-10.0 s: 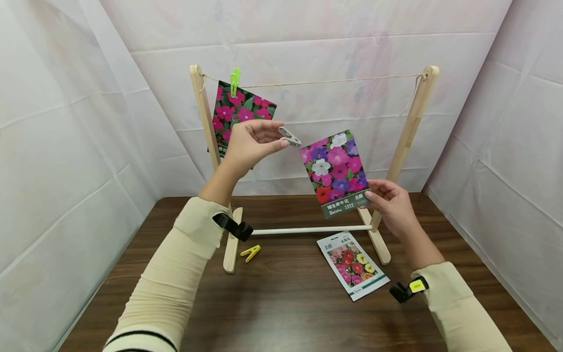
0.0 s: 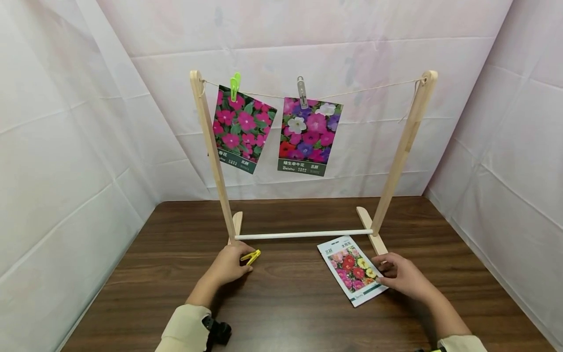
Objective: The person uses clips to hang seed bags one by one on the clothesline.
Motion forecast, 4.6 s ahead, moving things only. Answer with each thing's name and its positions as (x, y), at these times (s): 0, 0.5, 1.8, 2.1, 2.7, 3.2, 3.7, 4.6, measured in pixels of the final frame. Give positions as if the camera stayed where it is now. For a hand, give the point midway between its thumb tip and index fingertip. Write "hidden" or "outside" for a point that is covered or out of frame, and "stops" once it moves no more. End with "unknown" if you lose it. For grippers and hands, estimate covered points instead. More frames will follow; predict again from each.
white seed bag with flower photo: (353, 269) (352, 269) (341, 282) (343, 279) (347, 276) (351, 265) (357, 249) (366, 243)
yellow clip: (252, 256) (269, 266) (267, 265) (268, 266) (269, 264) (272, 256) (279, 247) (298, 240)
left hand: (246, 261) (255, 268) (250, 272) (250, 273) (251, 270) (254, 262) (260, 252) (281, 239)
right hand: (368, 272) (363, 276) (358, 280) (360, 278) (364, 273) (368, 271) (373, 262) (381, 256)

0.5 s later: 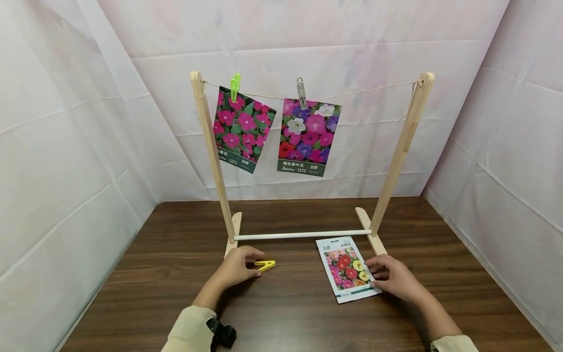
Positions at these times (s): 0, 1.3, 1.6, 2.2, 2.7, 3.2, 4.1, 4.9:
white seed bag with flower photo: (347, 269) (337, 282) (338, 279) (342, 276) (346, 266) (351, 249) (360, 243) (364, 236)
yellow clip: (266, 265) (264, 264) (265, 265) (266, 264) (268, 256) (274, 247) (292, 239) (306, 228)
left hand: (255, 266) (250, 270) (249, 271) (251, 268) (254, 260) (260, 250) (280, 238) (298, 229)
right hand: (361, 276) (356, 280) (359, 278) (362, 273) (366, 271) (371, 262) (379, 256) (383, 253)

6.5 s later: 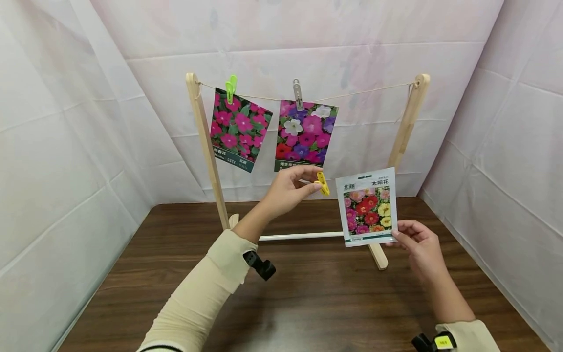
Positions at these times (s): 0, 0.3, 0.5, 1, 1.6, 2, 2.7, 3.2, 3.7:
white seed bag with flower photo: (367, 207) (368, 201) (369, 198) (375, 187) (372, 179) (372, 166) (373, 158) (374, 149) (373, 141)
yellow clip: (323, 183) (329, 172) (332, 168) (335, 154) (344, 132) (350, 114) (357, 91) (359, 89) (364, 92)
left hand: (315, 179) (321, 168) (324, 164) (325, 146) (336, 121) (342, 104) (348, 79) (349, 77) (355, 78)
right hand: (387, 229) (388, 223) (388, 220) (393, 212) (389, 204) (390, 192) (390, 183) (391, 175) (390, 167)

